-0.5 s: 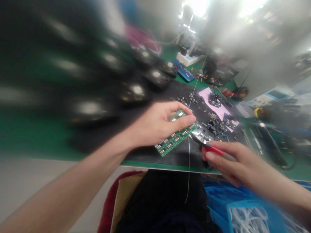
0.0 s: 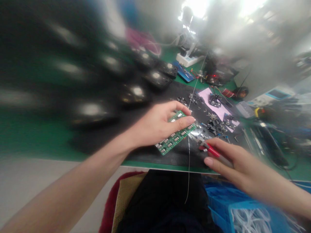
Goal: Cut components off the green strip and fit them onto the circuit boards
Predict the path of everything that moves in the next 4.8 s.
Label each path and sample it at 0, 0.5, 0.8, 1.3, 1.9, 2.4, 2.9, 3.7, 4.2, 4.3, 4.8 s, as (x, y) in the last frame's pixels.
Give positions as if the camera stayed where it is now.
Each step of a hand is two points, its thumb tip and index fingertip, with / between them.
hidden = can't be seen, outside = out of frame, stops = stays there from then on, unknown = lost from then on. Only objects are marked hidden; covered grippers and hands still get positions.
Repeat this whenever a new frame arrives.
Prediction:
green circuit board panel: (174, 133) (175, 121) (175, 123) (173, 130) (173, 131) (173, 133) (173, 134) (173, 136) (175, 132) (177, 130) (178, 129)
red-handled cutting pliers: (208, 149) (212, 136) (211, 134) (206, 140) (203, 146) (202, 147) (202, 148) (202, 149) (203, 147) stops
left hand: (193, 121)/(186, 114) (180, 101)/(181, 107) (182, 102)/(181, 109) (188, 114)/(184, 117) (190, 120)/(186, 118) (194, 121)/(186, 121) (193, 121)/(186, 124) (192, 122)/(186, 125) (192, 122)/(187, 127) (193, 122)/(186, 129) (195, 117)/(185, 128)
right hand: (207, 163)/(203, 152) (209, 144)/(204, 130) (210, 143)/(202, 131) (206, 149)/(197, 136) (202, 158)/(199, 154) (203, 159)/(199, 153) (208, 157)/(197, 151) (205, 161)/(200, 157) (201, 158)/(201, 159) (200, 157)/(202, 159) (198, 158)/(204, 166)

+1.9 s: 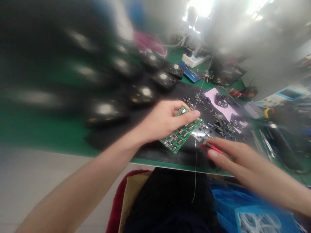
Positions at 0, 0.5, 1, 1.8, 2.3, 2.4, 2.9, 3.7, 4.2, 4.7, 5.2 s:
red-handled cutting pliers: (210, 146) (209, 147) (209, 148) (209, 149) (210, 147) (211, 146) (210, 147) (204, 148) stops
left hand: (198, 119)/(192, 118) (201, 121)/(192, 121) (200, 121)/(192, 124) (200, 122)/(192, 124) (200, 122)/(193, 127) (200, 122)/(193, 129) (203, 117)/(192, 128) (200, 113)/(196, 121) (200, 114)/(197, 123) (202, 116)/(194, 124) (201, 116)/(193, 124)
right hand: (209, 158)/(205, 154) (210, 159)/(206, 153) (215, 157)/(204, 151) (212, 160)/(207, 157) (208, 158)/(207, 159) (207, 156)/(209, 159) (205, 157)/(211, 166) (203, 159)/(203, 158) (204, 160)/(203, 160) (203, 158)/(204, 161) (200, 156)/(207, 162)

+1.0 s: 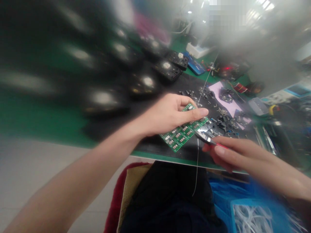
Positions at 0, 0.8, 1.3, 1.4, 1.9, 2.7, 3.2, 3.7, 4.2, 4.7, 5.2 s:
green circuit board panel: (183, 127) (182, 129) (185, 126) (187, 124) (188, 123) (187, 120) (187, 121) (187, 121) (187, 121) (190, 119) (186, 115)
left hand: (207, 114)/(196, 118) (206, 115)/(195, 119) (206, 115)/(196, 121) (207, 115)/(196, 123) (211, 110)/(195, 122) (206, 105)/(199, 115) (207, 107)/(200, 117) (209, 109)/(198, 118) (208, 109)/(197, 118) (210, 103)/(195, 116) (204, 99)/(199, 110)
right hand: (218, 153)/(206, 146) (215, 156)/(209, 152) (211, 153)/(209, 154) (211, 151)/(211, 154) (209, 153)/(214, 161) (206, 155)/(205, 153) (207, 155)/(205, 155) (206, 154)/(206, 156) (203, 151)/(209, 158) (210, 152)/(210, 164) (210, 158)/(205, 154)

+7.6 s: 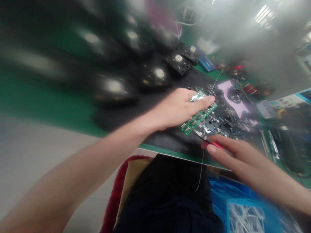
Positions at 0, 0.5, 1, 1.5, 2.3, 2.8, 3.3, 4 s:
left hand: (222, 98)/(210, 110) (218, 98)/(210, 110) (220, 99)/(210, 110) (223, 98)/(212, 110) (221, 101)/(209, 112) (222, 100)/(204, 113) (223, 101)/(203, 115) (227, 95)/(205, 112)

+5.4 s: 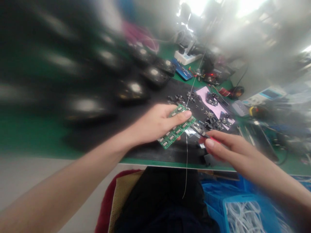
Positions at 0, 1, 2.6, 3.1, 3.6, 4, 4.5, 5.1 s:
green circuit board panel: (176, 127) (175, 127) (184, 115) (192, 117) (201, 119) (204, 129) (196, 131) (192, 128)
red-handled cutting pliers: (207, 136) (205, 137) (228, 120) (242, 126) (245, 128) (247, 130) stops
left hand: (191, 114)/(181, 125) (192, 115)/(181, 125) (218, 95)/(181, 117) unknown
right hand: (207, 146)/(205, 148) (204, 146)/(203, 147) (229, 123)/(220, 118) (245, 124)/(245, 122) (254, 121)/(246, 115) (227, 137)/(215, 130) (217, 140)/(204, 129) (209, 131)/(205, 123)

